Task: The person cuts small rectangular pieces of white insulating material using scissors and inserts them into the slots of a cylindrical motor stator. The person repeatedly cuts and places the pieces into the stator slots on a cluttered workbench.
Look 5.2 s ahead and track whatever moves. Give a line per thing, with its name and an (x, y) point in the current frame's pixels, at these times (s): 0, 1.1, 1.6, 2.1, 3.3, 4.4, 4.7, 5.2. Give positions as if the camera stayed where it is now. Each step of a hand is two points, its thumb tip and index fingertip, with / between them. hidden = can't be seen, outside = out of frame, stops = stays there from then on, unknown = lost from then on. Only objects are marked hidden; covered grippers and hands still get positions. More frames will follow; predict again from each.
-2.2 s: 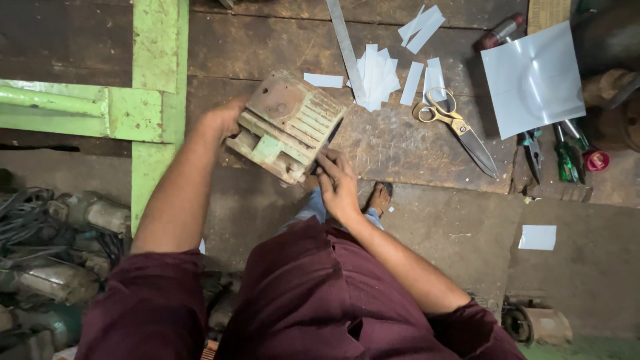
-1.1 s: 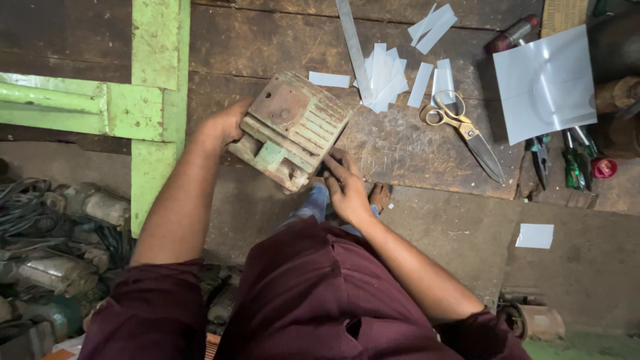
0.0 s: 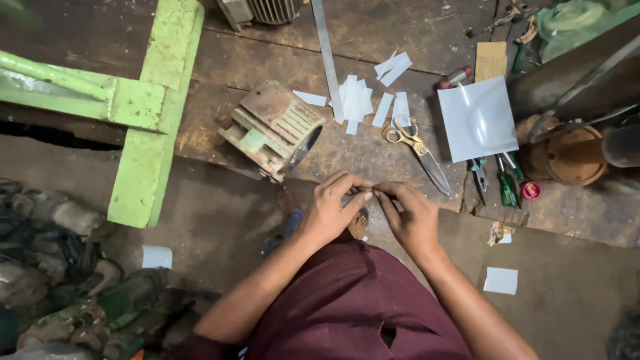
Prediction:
brass-handled scissors: (418, 148) (418, 148) (418, 148) (418, 148) (418, 148) (400, 148) (400, 163) (415, 182)
left hand: (366, 194)/(367, 184) (396, 174)/(399, 166) unknown
right hand: (378, 196)/(381, 189) (433, 224)/(433, 215) (420, 214)/(422, 205) (417, 229)/(416, 213) (418, 203)/(423, 202) (391, 153)/(393, 140) (394, 164)/(390, 146) (395, 157)/(393, 161)

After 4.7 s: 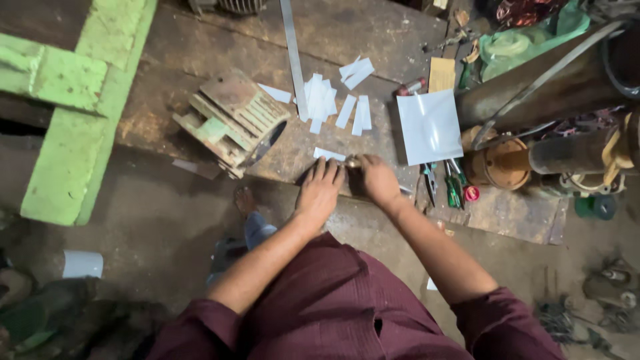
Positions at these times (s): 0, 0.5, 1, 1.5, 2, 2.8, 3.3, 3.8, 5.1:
brass-handled scissors: (360, 164) (374, 183) (390, 174) (360, 163) (361, 161) (385, 156) stops
small white insulation strip: (329, 154) (338, 153) (358, 174) (328, 160) (331, 156) (333, 170) (277, 159) (263, 161) hidden
left hand: (334, 184)/(341, 163) (347, 180)/(356, 173) (361, 163)/(356, 156) (340, 184)/(342, 171) (333, 188)/(344, 163) (321, 164)/(321, 156) (229, 142)/(229, 127) (175, 145)/(172, 132) (176, 88)/(208, 109)
right hand: (355, 164)/(351, 147) (356, 158)/(354, 162) (365, 166)/(367, 162) (354, 162)/(363, 155) (351, 160)/(356, 149) (332, 182)/(341, 160) (273, 161)/(278, 152) (256, 155)/(257, 150) (254, 158)/(262, 155)

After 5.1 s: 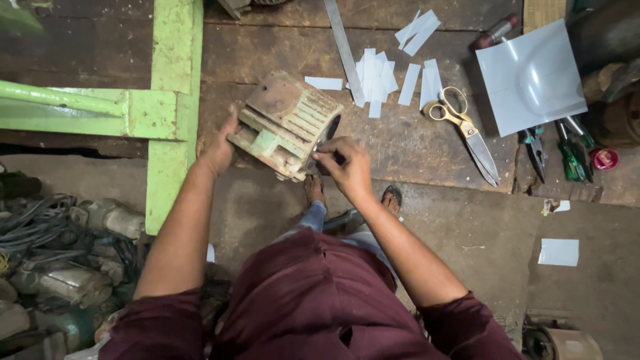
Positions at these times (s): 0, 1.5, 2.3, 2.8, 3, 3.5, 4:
small white insulation strip: hidden (416, 190) (460, 222) (446, 202) (444, 208) (457, 213) (465, 205)
left hand: (232, 100)/(266, 111) (408, 192)/(408, 180) (461, 214)/(452, 204) (450, 209)/(444, 183) (448, 217)/(445, 187) (446, 207)/(449, 197) (459, 211)/(454, 201)
right hand: (317, 155)/(324, 150) (428, 200)/(428, 190) (479, 207)/(484, 201) (461, 203)/(461, 191) (465, 200)/(466, 188) (469, 224)/(476, 218) (476, 208)/(479, 203)

